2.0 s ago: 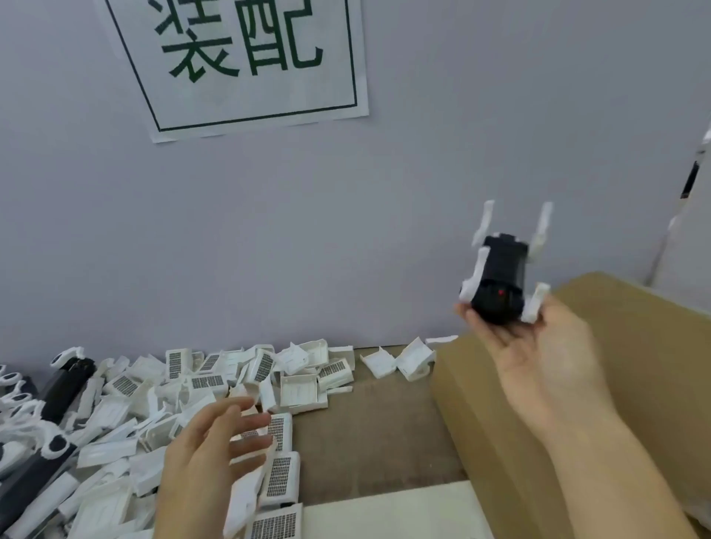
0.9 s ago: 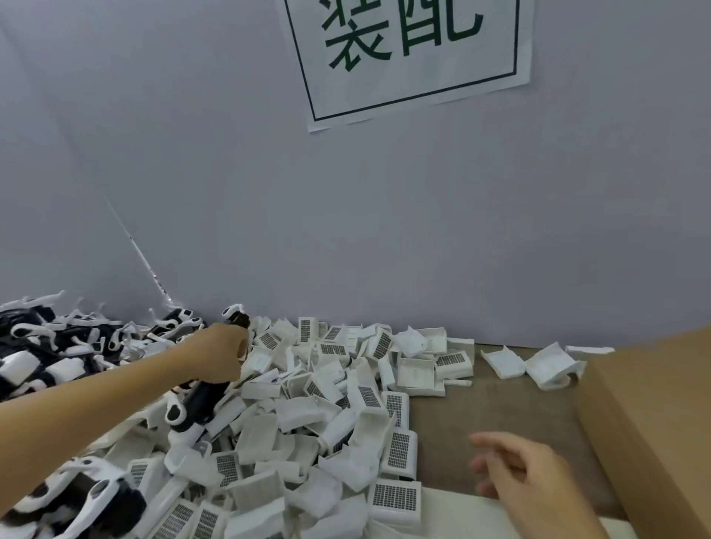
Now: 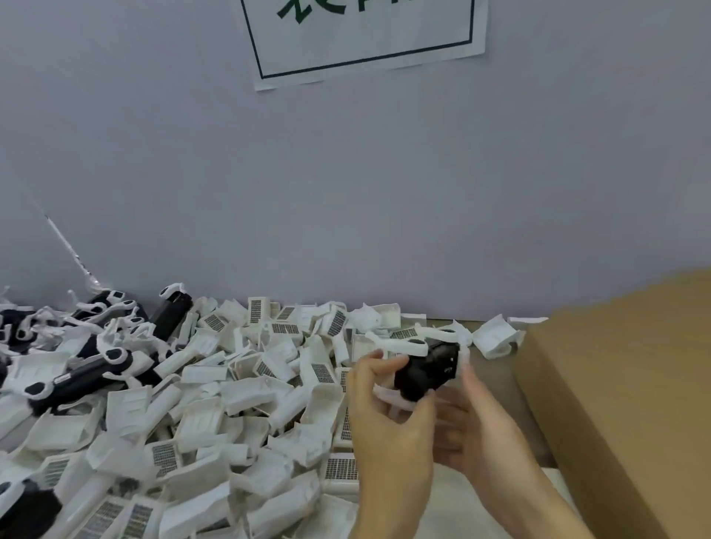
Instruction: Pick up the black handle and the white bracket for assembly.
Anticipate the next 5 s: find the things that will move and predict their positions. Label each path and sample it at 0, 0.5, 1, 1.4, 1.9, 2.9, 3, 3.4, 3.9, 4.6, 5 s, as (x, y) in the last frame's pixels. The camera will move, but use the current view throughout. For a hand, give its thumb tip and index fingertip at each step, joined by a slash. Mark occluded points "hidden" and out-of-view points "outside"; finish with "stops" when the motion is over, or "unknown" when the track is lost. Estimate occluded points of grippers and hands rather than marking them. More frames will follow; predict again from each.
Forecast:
black and white robot dog toy: (425, 369) (457, 375) (403, 376) (404, 371) (453, 388) (384, 370) (395, 376) stops
left hand: (430, 396)/(413, 364) (414, 362)/(433, 387) (400, 356)/(418, 364) (414, 374)/(410, 356) (438, 411)/(467, 400) (362, 352)/(403, 361) (376, 355)/(415, 364) (376, 361)/(417, 367) (379, 362)/(410, 363) (377, 361)/(409, 366) (373, 361)/(409, 366)
right hand: (458, 363)/(406, 387) (435, 377)/(437, 363) (384, 425)/(400, 385) (415, 406)/(420, 343) (427, 379)/(452, 351) (410, 422)/(389, 392) (399, 401)/(390, 383) (402, 423)/(383, 383) (405, 428)/(384, 379) (406, 427)/(381, 380) (401, 420)/(383, 377)

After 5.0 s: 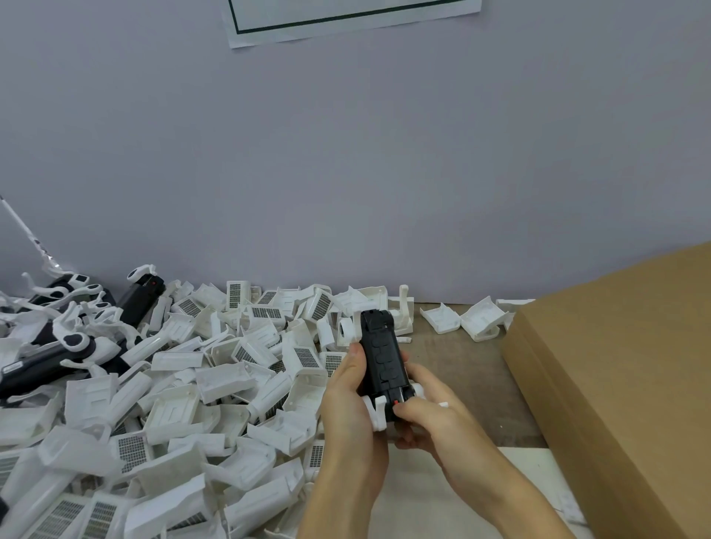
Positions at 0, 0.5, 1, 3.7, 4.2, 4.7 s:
black and white robot dog toy: (384, 362) (384, 364) (385, 362) hidden (427, 388) (419, 383)

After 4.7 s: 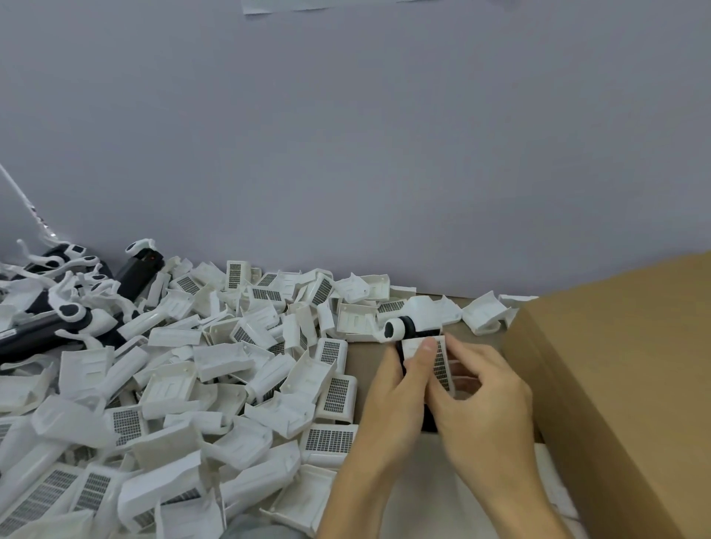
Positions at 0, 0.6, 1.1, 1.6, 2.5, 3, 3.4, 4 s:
black and white robot dog toy: (420, 372) (433, 375) (440, 368) (404, 347) (448, 333) (445, 348) (450, 344) (429, 343)
white cover with grid panel: (428, 365) (431, 374) (440, 366) (403, 337) (454, 324) (454, 318) (471, 336) (430, 338)
left hand: (426, 342)/(437, 337) (431, 335)/(447, 372) (440, 350)/(461, 367) (419, 346)/(417, 336) (377, 316)/(380, 334) (427, 340)/(420, 303) (407, 325)/(410, 297) (386, 322)/(381, 317)
right hand: (419, 362)/(425, 333) (447, 343)/(405, 362) (458, 337)/(421, 348) (435, 351)/(429, 350) (464, 349)/(473, 336) (476, 360)/(448, 361) (487, 352)/(477, 340) (441, 359)/(452, 321)

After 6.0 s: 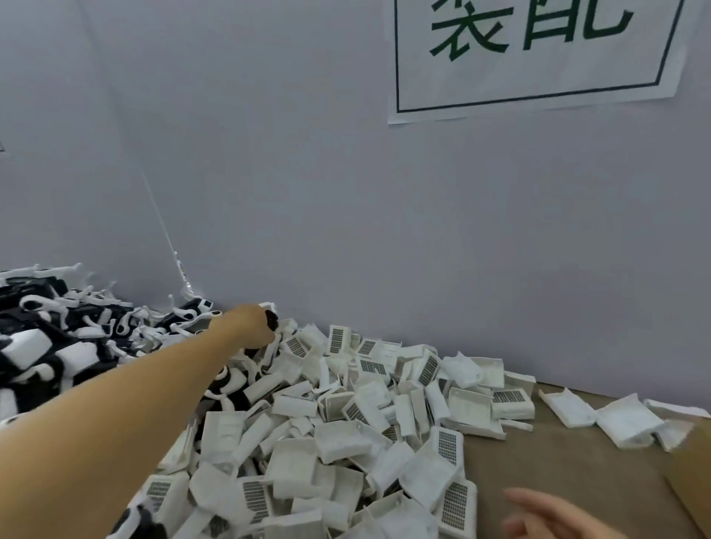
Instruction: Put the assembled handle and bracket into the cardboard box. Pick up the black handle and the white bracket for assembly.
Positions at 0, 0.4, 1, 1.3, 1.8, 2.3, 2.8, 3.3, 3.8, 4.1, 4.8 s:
black and white robot dog toy: hidden hidden (458, 333) (566, 504) (589, 497) (531, 471) (547, 477) (556, 466) (621, 501) (563, 465) (509, 458)

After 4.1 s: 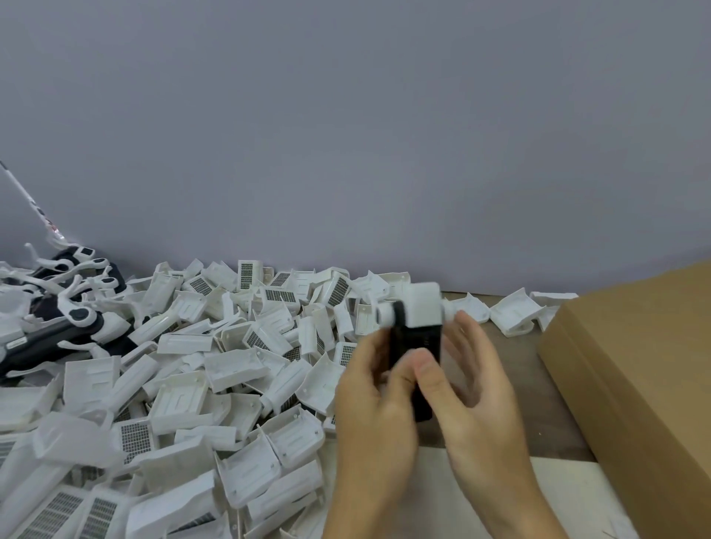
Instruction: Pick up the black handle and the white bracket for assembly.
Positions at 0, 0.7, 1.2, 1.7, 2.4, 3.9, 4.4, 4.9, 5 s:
black and white robot dog toy: (416, 345) (366, 347) (383, 354) (375, 354) (379, 353) (378, 357) (375, 356) (381, 356) (381, 356)
left hand: (412, 351)/(421, 332) (342, 334)/(392, 334) (364, 333)/(380, 330) (354, 335)/(368, 330) (357, 337)/(367, 337) stops
right hand: (423, 362)/(446, 305) (424, 360)/(382, 344) (440, 425)/(372, 355) (374, 385)/(366, 351) (392, 402)/(372, 357) (389, 407)/(376, 359) (381, 396)/(368, 359) (394, 405)/(373, 362) (395, 417)/(368, 364)

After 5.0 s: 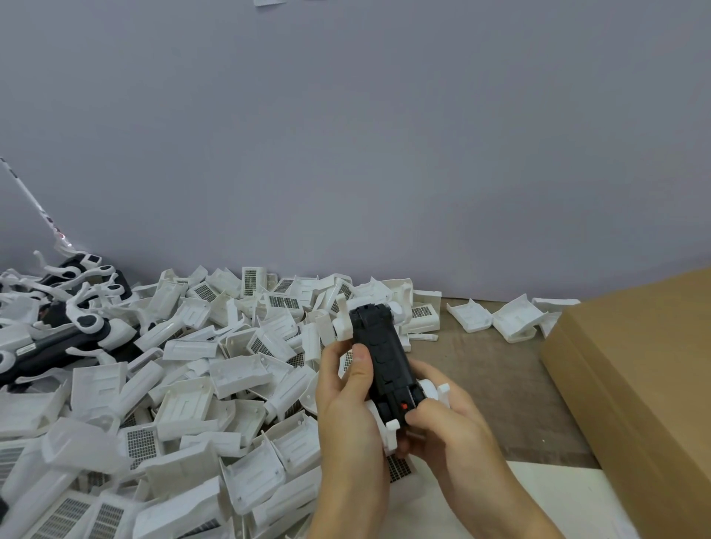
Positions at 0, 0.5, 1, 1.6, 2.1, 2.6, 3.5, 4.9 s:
black and white robot dog toy: (384, 362) (387, 358) (358, 364) (394, 355) (316, 341) (335, 339) (427, 379) (424, 378)
white cover with grid panel: (400, 472) (400, 472) (400, 472) (400, 472) (382, 474) (437, 407) (451, 376) (427, 373)
left hand: (359, 342)/(371, 343) (380, 344)/(411, 340) (382, 325)/(352, 341) (382, 337)/(397, 339) (299, 333)/(313, 329) (328, 329)/(347, 327) (433, 359)/(449, 358) (419, 348)/(435, 345)
right hand: (398, 423)/(372, 371) (405, 409)/(376, 361) (454, 362)/(438, 331) (422, 360)/(409, 346) (378, 477)/(367, 443) (425, 414)/(417, 393) (444, 372)/(425, 346) (440, 366)/(444, 333)

